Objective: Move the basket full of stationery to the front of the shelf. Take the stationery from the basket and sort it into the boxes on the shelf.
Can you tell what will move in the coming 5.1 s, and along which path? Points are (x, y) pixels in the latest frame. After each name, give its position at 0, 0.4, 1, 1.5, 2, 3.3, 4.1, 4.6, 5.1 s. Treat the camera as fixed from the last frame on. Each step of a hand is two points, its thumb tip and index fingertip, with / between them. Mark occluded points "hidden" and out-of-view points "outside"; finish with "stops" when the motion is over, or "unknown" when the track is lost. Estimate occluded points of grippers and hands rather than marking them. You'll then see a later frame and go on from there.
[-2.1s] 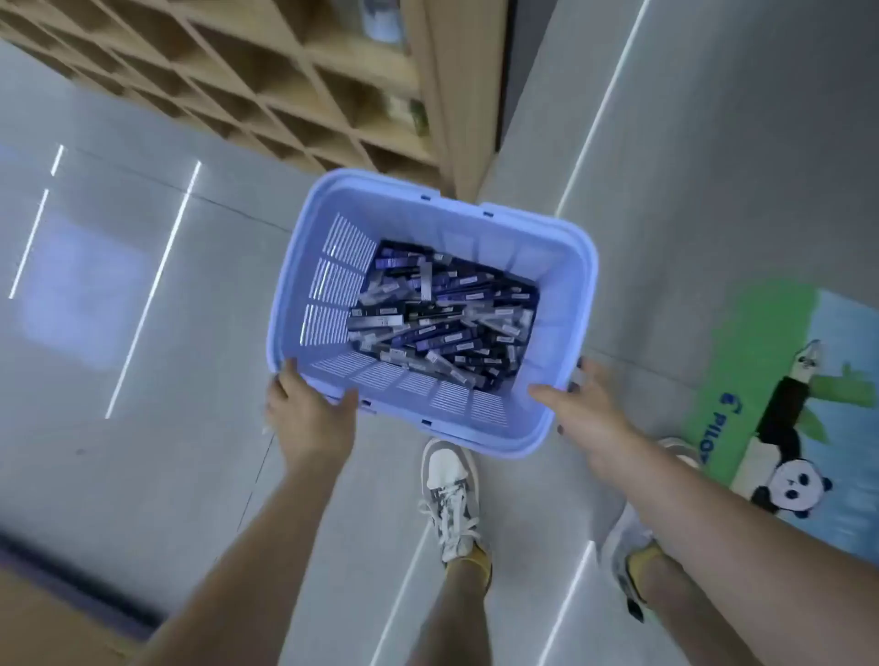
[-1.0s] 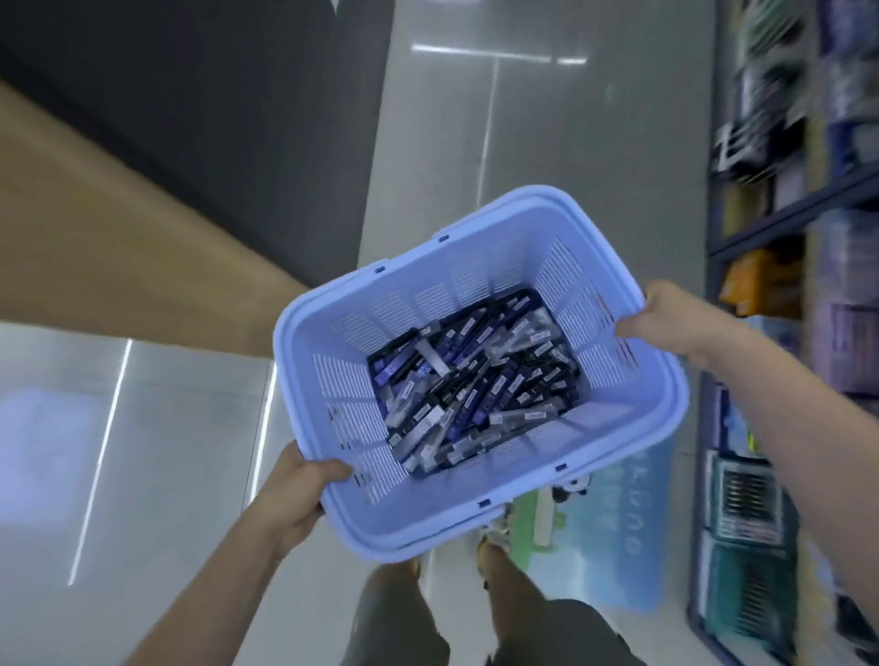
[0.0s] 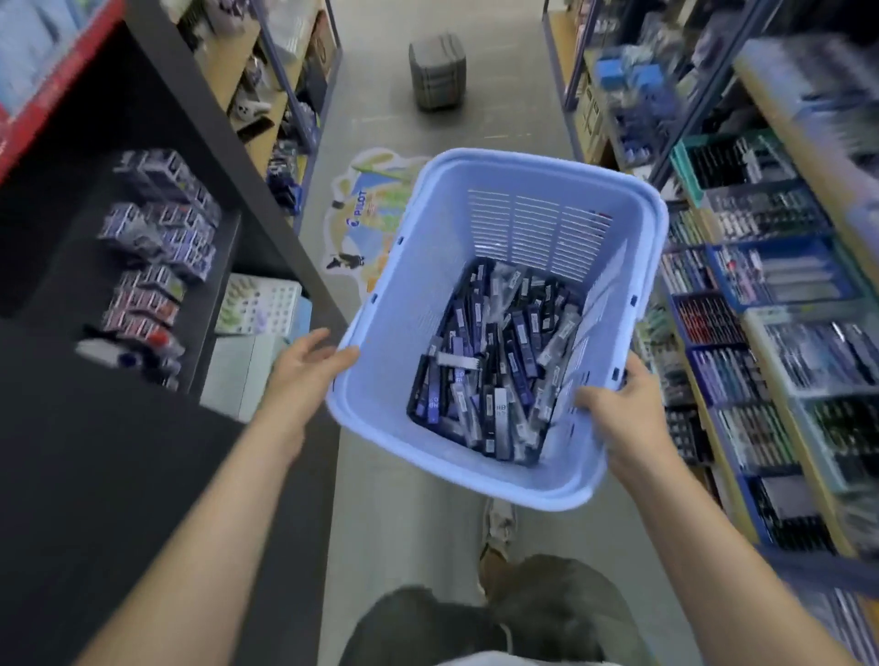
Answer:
blue plastic basket of lead cases: (497, 330) (453, 133) outside outside outside (351, 22) (353, 56) (357, 43) (355, 65)
left hand: (357, 349)/(329, 328) (377, 153)/(370, 132) outside outside outside (342, 47)/(326, 55) (353, 69)/(349, 77) (333, 46)/(330, 50) (353, 87)/(354, 93)
right hand: (572, 394)/(581, 360) (530, 153)/(525, 113) outside outside outside (350, 2)/(350, 3) (351, 39)/(351, 39) (349, 25)/(339, 24) (359, 68)/(351, 72)

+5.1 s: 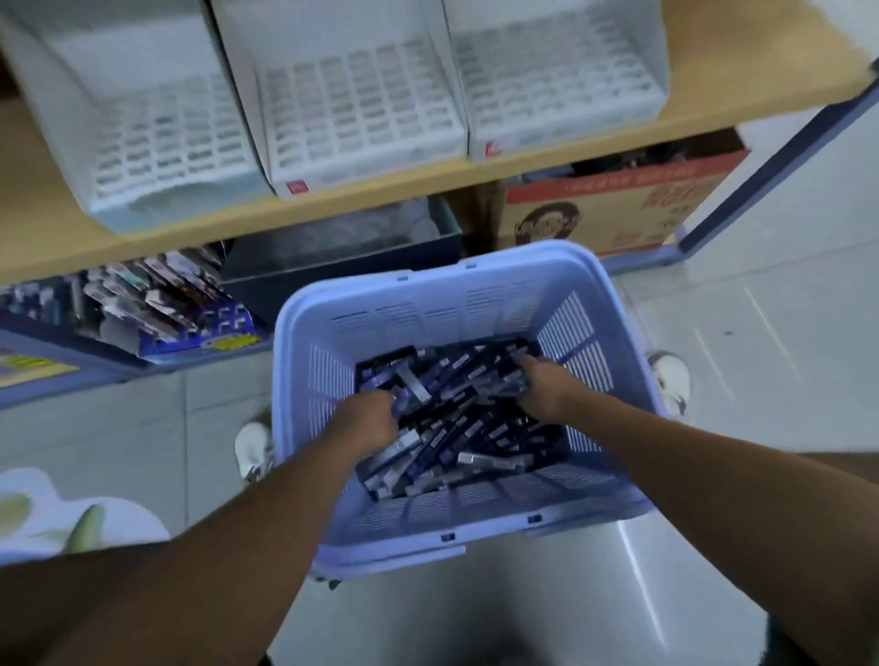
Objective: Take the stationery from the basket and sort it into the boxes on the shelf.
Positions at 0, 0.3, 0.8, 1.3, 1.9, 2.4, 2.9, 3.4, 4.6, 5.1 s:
bunch of pencil lead cases: hidden hidden hidden (492, 374) (457, 343) (464, 296) (435, 173) (521, 6) (406, 109) (532, 77)
black pencil lead case: hidden hidden hidden hidden (415, 325) (383, 244) (303, 29) (371, 63) (296, 110) (407, 3)
left hand: (395, 412)/(385, 418) (424, 429)/(405, 374) (434, 405)/(414, 390) (401, 374)/(395, 385) (424, 345)/(426, 358) (407, 238)/(420, 261) (349, 26)/(399, 71) (339, 17)/(336, 118) (263, 96)/(272, 69) outside
right hand: (525, 396)/(518, 358) (483, 397)/(468, 342) (505, 415)/(483, 363) (488, 391)/(491, 396) (451, 366)/(457, 341) (434, 337)/(440, 325) (339, 236)/(357, 215) (428, 35)/(432, 59) (404, 159)/(412, 129) (499, 113)/(512, 103)

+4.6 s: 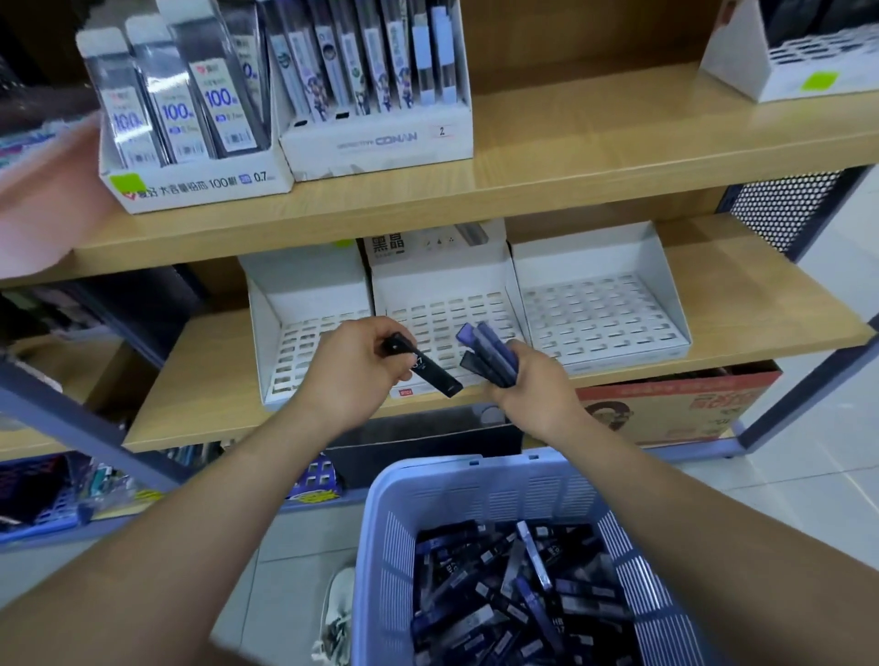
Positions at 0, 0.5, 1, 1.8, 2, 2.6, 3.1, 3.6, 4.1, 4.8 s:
bunch of pencil lead cases: (490, 354) (580, 338) (589, 353) (645, 345) (653, 346) (580, 368) (546, 352) (540, 349) (655, 343) (657, 340)
black pencil lead case: (424, 367) (499, 309) (535, 275) (538, 282) (540, 282) stops
blue pencil lead case: hidden (572, 325) (578, 337) (639, 324) (644, 322) (535, 359) (489, 337) (490, 336) (558, 272) (559, 279)
black pencil lead case: hidden hidden hidden hidden hidden (535, 382) (491, 369) (486, 371) (613, 336) (610, 335)
left hand: (407, 360)/(417, 351) (478, 298)/(491, 291) (534, 261)/(533, 255) (534, 255)/(536, 256) (559, 260)/(564, 256) (513, 347)/(530, 334) (463, 330)/(475, 312) (464, 310)/(474, 313) (542, 256)/(550, 247) (561, 250)/(562, 240)
right hand: (487, 386)/(493, 366) (556, 358)/(566, 352) (573, 369)/(582, 370) (606, 352)/(606, 349) (614, 354)/(610, 352) (545, 372)/(527, 368) (505, 376)/(502, 368) (500, 371)/(502, 369) (609, 350)/(622, 346) (610, 348)/(619, 349)

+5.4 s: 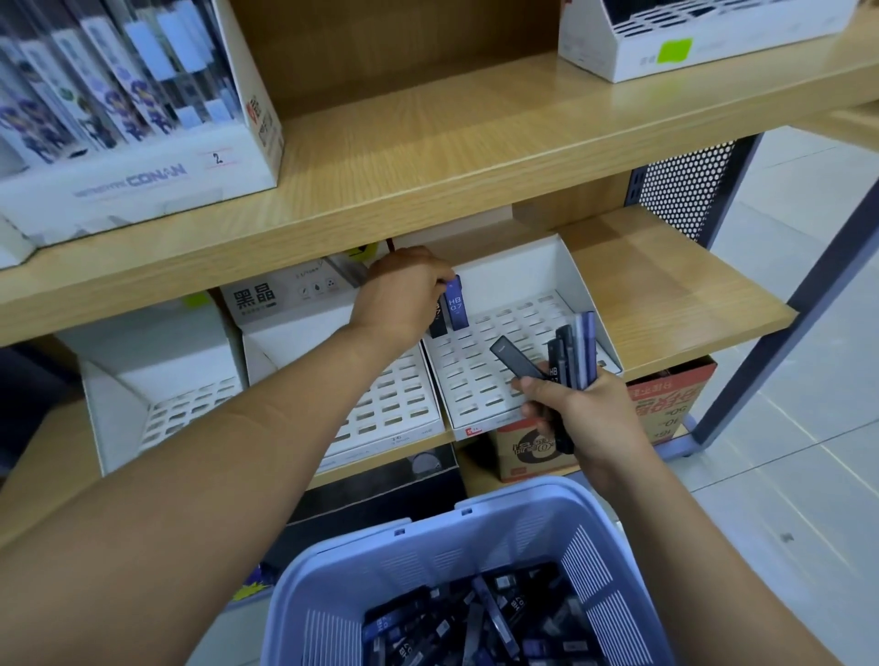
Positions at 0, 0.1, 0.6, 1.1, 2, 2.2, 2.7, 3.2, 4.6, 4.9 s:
bunch of pencil lead cases: (570, 360) (571, 362) (522, 361) (484, 358) (499, 371) (554, 360) (554, 365) (548, 364) (537, 367) (549, 371)
black pencil lead case: (518, 361) (514, 356) (442, 373) (413, 413) (416, 368) (431, 310) (437, 320) (437, 321) (432, 309) (432, 309)
black pencil lead case: hidden hidden hidden hidden hidden hidden (534, 383) (534, 386) (407, 341) (431, 331)
blue pencil lead case: hidden hidden hidden hidden hidden (577, 337) (577, 349) (570, 348) (550, 353) (566, 357)
left hand: (437, 278)/(447, 273) (433, 281)/(440, 271) (400, 365)/(408, 373) (421, 420)/(425, 352) (375, 338)/(375, 324) (407, 287)/(410, 278) (431, 288)/(433, 275) (431, 301)/(435, 286) (379, 326)/(383, 302) (415, 312)/(419, 295)
right hand: (520, 382)/(527, 378) (517, 380)/(521, 375) (464, 383)/(459, 375) (422, 365)/(421, 354) (456, 368)/(458, 385) (520, 352)/(513, 356) (532, 352)/(513, 359) (529, 358)/(516, 359) (511, 376)/(494, 381) (530, 369)/(509, 368)

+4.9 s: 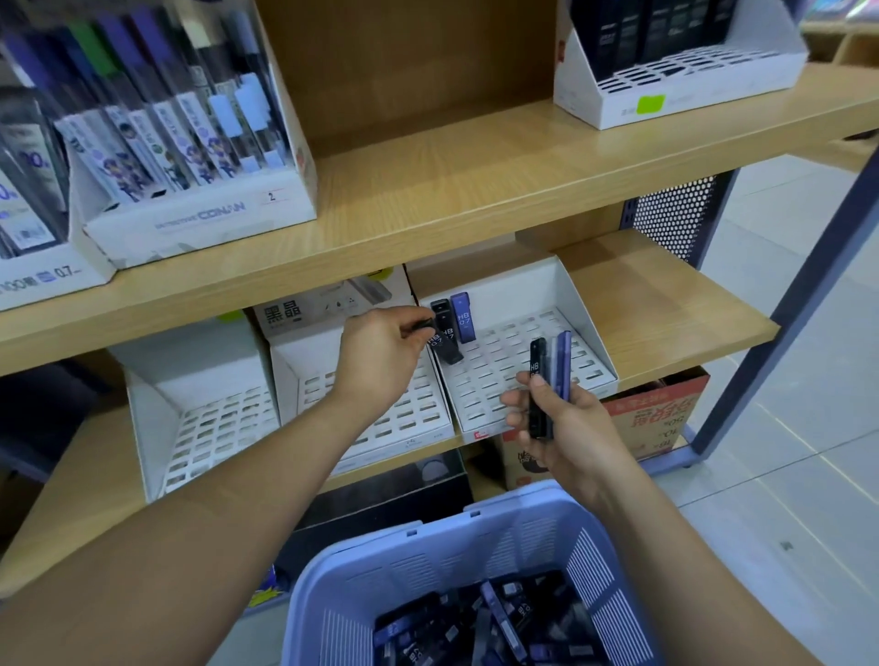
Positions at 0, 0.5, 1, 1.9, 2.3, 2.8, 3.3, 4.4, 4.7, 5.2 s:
black pencil lead case: (537, 389) (537, 389) (519, 386) (433, 350) (449, 352) (453, 353) hidden (457, 356) stops
clear grey pencil lead case: (551, 368) (550, 368) (535, 364) (551, 358) (540, 360) (539, 360) (503, 371) (485, 301) (483, 313) (481, 311)
blue pencil lead case: (564, 365) (562, 368) (551, 363) (564, 358) (553, 365) (555, 367) (534, 353) (572, 361) (572, 370) (565, 376)
left hand: (428, 325)/(432, 310) (439, 316)/(447, 303) (432, 323)/(445, 310) (416, 336)/(421, 316) (438, 338)/(445, 317) (441, 336)/(451, 325) (493, 361)/(509, 319) (479, 281)/(476, 284) (480, 288)/(485, 285) (478, 278)/(481, 274)
right hand: (532, 376)/(513, 376) (530, 377)/(512, 375) (514, 379)/(492, 380) (535, 366)/(524, 365) (530, 370)/(517, 362) (529, 368)/(517, 360) (512, 360)/(484, 385) (561, 359)/(544, 355) (568, 359)/(543, 358) (569, 362)/(540, 364)

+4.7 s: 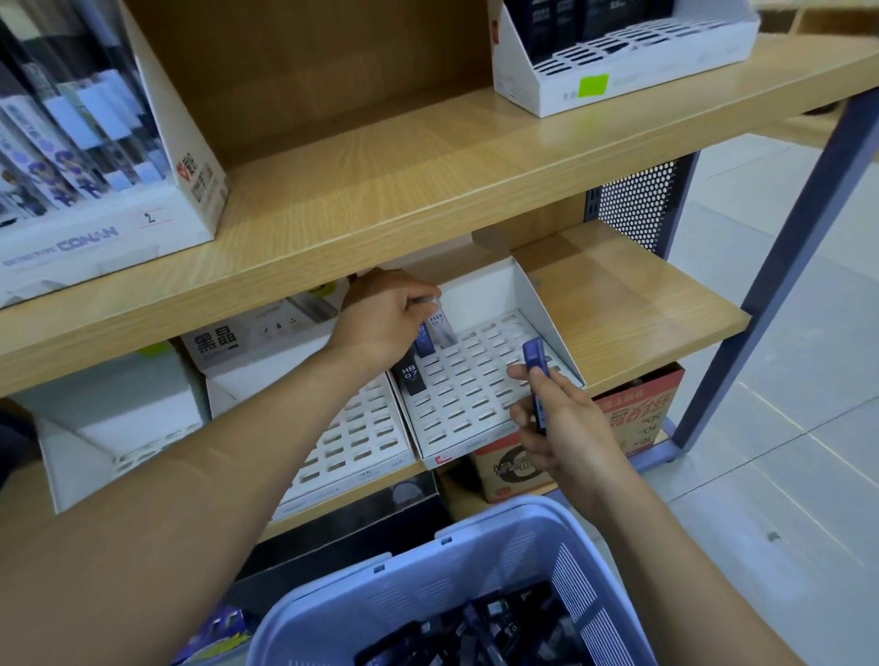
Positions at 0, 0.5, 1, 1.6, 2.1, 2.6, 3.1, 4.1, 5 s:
blue pencil lead case: (538, 379) (532, 385) (518, 389) (470, 375) (413, 322) (424, 340) (426, 341) (424, 335) hidden
left hand: (431, 299)/(437, 294) (430, 287)/(434, 283) (454, 300)/(465, 293) (440, 343)/(434, 332) (402, 291)/(408, 276) (413, 309)/(420, 301) (421, 321)/(425, 295) outside outside
right hand: (530, 371)/(504, 370) (531, 374)/(501, 377) (513, 373)/(486, 384) (494, 380)/(458, 399) (486, 408)/(494, 376) (483, 425)/(491, 386) (484, 424)/(490, 387) (521, 655)/(518, 649) outside

